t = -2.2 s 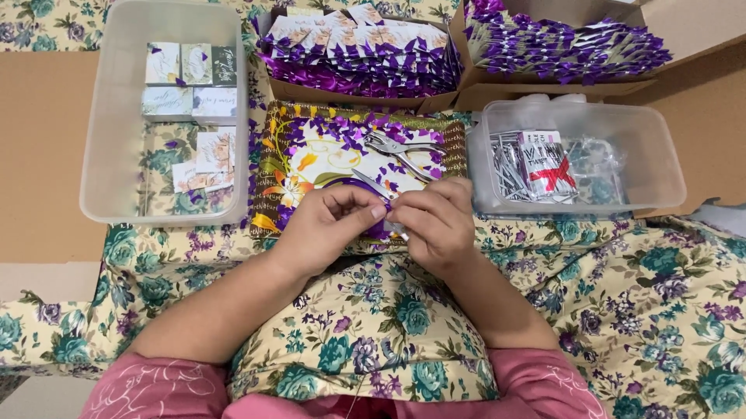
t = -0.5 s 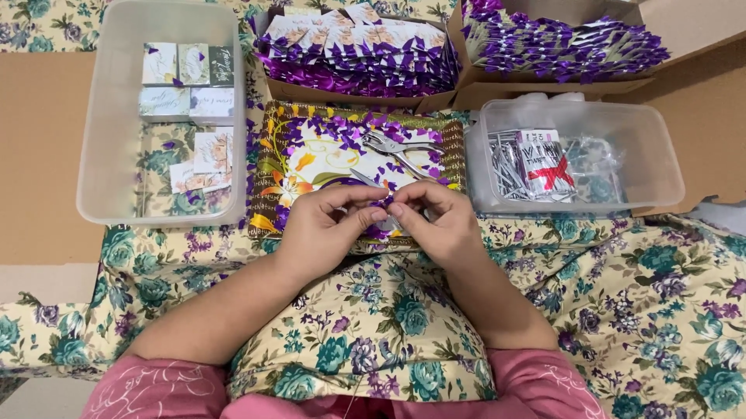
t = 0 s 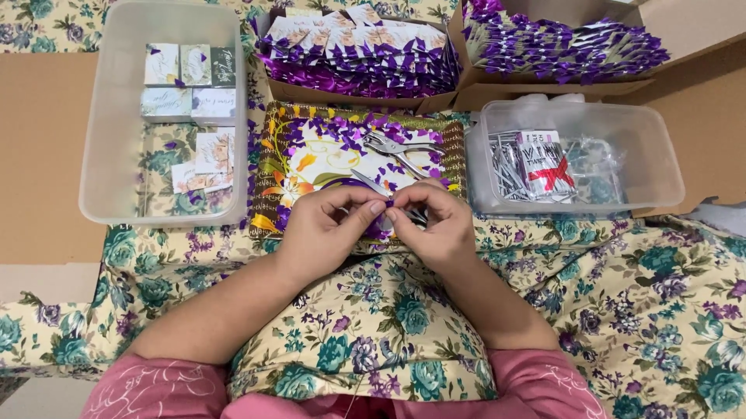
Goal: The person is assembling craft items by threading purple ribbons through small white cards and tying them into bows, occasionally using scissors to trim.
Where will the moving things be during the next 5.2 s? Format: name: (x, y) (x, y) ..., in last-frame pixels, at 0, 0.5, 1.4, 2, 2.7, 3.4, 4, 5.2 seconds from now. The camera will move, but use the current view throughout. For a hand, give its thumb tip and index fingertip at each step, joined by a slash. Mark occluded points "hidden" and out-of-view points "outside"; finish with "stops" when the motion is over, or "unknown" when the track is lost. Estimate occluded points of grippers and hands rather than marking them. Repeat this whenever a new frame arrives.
left hand: (381, 201)/(386, 197) (381, 205)/(385, 198) (380, 201)/(382, 201) (385, 209)/(385, 193) (378, 196)/(379, 194) (379, 196)/(383, 194) (366, 201)/(368, 172) (207, 206)/(222, 166)
right hand: (391, 209)/(396, 205) (391, 209)/(392, 204) (389, 208)/(391, 204) (401, 196)/(400, 190) (386, 210)/(386, 212) (381, 211)/(384, 209) (390, 205)/(392, 203) (413, 181)/(412, 147)

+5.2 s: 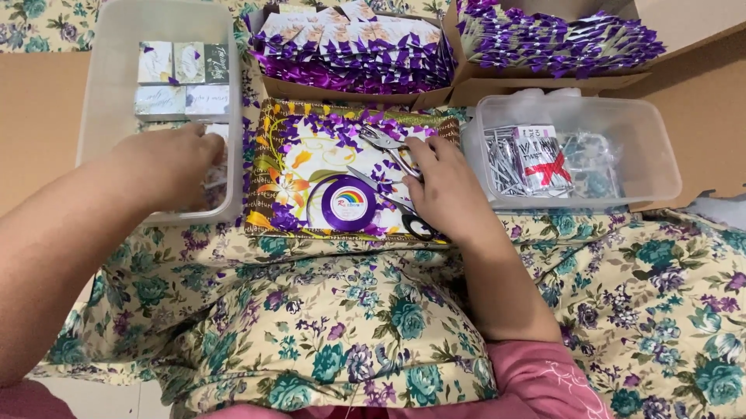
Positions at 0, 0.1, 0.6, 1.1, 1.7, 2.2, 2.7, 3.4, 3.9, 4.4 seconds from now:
small white floral card: hidden hidden hidden hidden (209, 170) (186, 99) (426, 168) (365, 155) (371, 193) (354, 166)
metal hole punch: (389, 143) (389, 143) (389, 143) (389, 143) (389, 143) (389, 143) (395, 152) (401, 162) (419, 168) (415, 174)
left hand: (201, 205)/(216, 164) (196, 203)/(217, 162) (202, 207)/(229, 126) (186, 189)/(220, 147) (199, 167)/(203, 162) (191, 75)/(165, 54) (402, 168)/(414, 163) (351, 173)/(346, 143) (371, 190)/(372, 176) (358, 180)/(356, 152)
right hand: (408, 177)/(407, 143) (408, 176)/(401, 138) (406, 172)/(399, 137) (408, 172)/(400, 138) (408, 172)/(401, 137) (407, 171)/(399, 137) (411, 176)/(393, 149) (419, 179)/(420, 161) (395, 179)/(396, 172) (418, 178)/(414, 170)

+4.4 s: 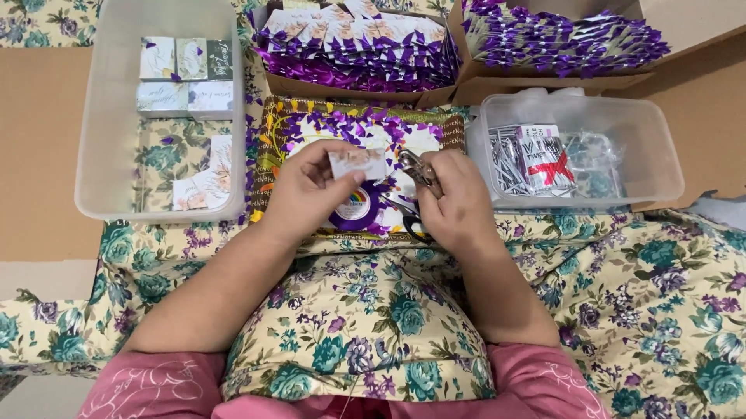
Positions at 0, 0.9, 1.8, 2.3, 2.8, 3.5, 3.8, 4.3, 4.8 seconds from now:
short purple ribbon: hidden hidden hidden hidden hidden hidden (441, 182) (395, 166) (385, 172)
small white floral card: (358, 164) (359, 165) (359, 168) (357, 168) (344, 154) (361, 171) (366, 179) (374, 192) (374, 195)
metal hole punch: (421, 172) (402, 181) (402, 184) (401, 184) (400, 161) (388, 151) stops
left hand: (362, 178)/(360, 150) (359, 170)/(362, 166) (360, 173)/(362, 168) (361, 173)/(363, 165) (349, 165)/(333, 135) (354, 169)/(353, 151) (363, 182)/(358, 162) (372, 193)/(365, 173) (375, 194)/(367, 173)
right hand: (422, 177)/(418, 169) (411, 192)/(422, 181) (413, 192)/(425, 188) (404, 192)/(424, 187) (408, 179)/(413, 148) (386, 185)/(385, 180) (405, 172)/(406, 163) (400, 170)/(400, 158) (394, 173)/(395, 164)

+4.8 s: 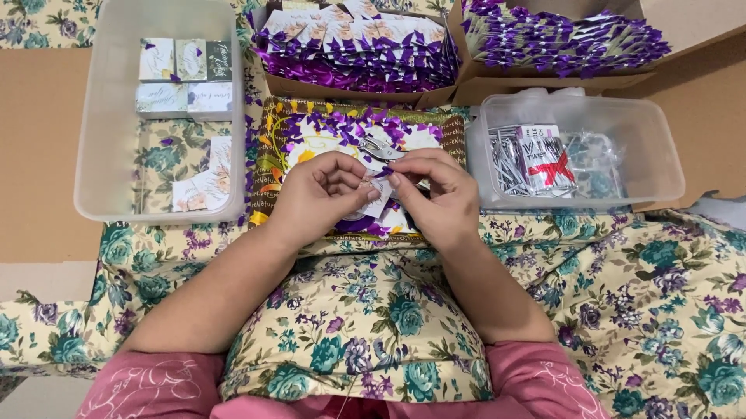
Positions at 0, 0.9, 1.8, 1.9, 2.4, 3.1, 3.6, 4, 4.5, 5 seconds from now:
short purple ribbon: (384, 173) (381, 179) (377, 183) (376, 182) (372, 183) (371, 186) (375, 186) (379, 188) (380, 191) (382, 204)
small white floral card: (373, 197) (373, 199) (371, 207) (371, 208) (368, 214) (367, 216) (369, 213) (371, 214) (371, 213) (374, 223)
left hand: (374, 195)/(366, 174) (369, 184)/(367, 180) (369, 191)/(369, 186) (369, 193)/(369, 184) (365, 187)/(365, 182) (365, 189)/(365, 183) (368, 189)/(368, 183) (369, 189)/(370, 183) (374, 195)/(371, 185) (384, 205)/(382, 199)
right hand: (393, 174)/(394, 165) (403, 173)/(386, 166) (384, 190)/(393, 152) (385, 188)/(388, 163) (375, 203)/(373, 190) (375, 194)/(377, 186) (382, 190)/(381, 181) (387, 189)/(390, 172) (392, 184)/(391, 168) (388, 199)/(392, 176)

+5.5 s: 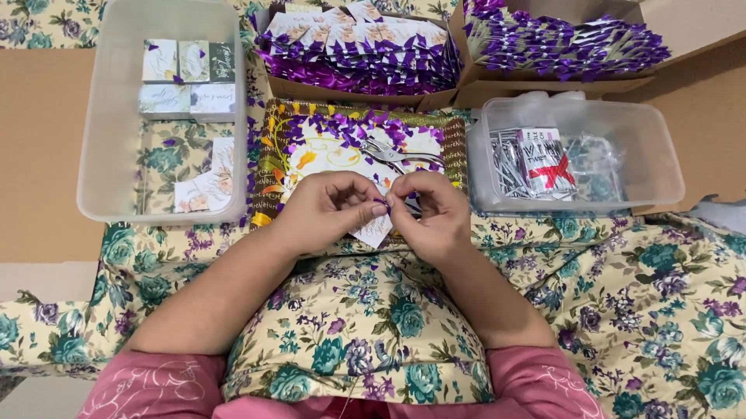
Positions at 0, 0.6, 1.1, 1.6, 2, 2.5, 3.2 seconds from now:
short purple ribbon: (381, 201) (378, 196) (375, 192) (372, 188) (377, 192) stops
left hand: (380, 210)/(379, 202) (380, 206)/(384, 201) (376, 203)/(379, 197) (366, 191)/(374, 188) (370, 199)/(379, 192) (372, 201)/(381, 194) (373, 206)/(377, 195)
right hand: (389, 197)/(399, 191) (384, 198)/(393, 213) (387, 194)/(383, 186) (381, 196)/(376, 193) (387, 196)/(385, 191) (383, 200)/(386, 192) (391, 202)/(389, 184)

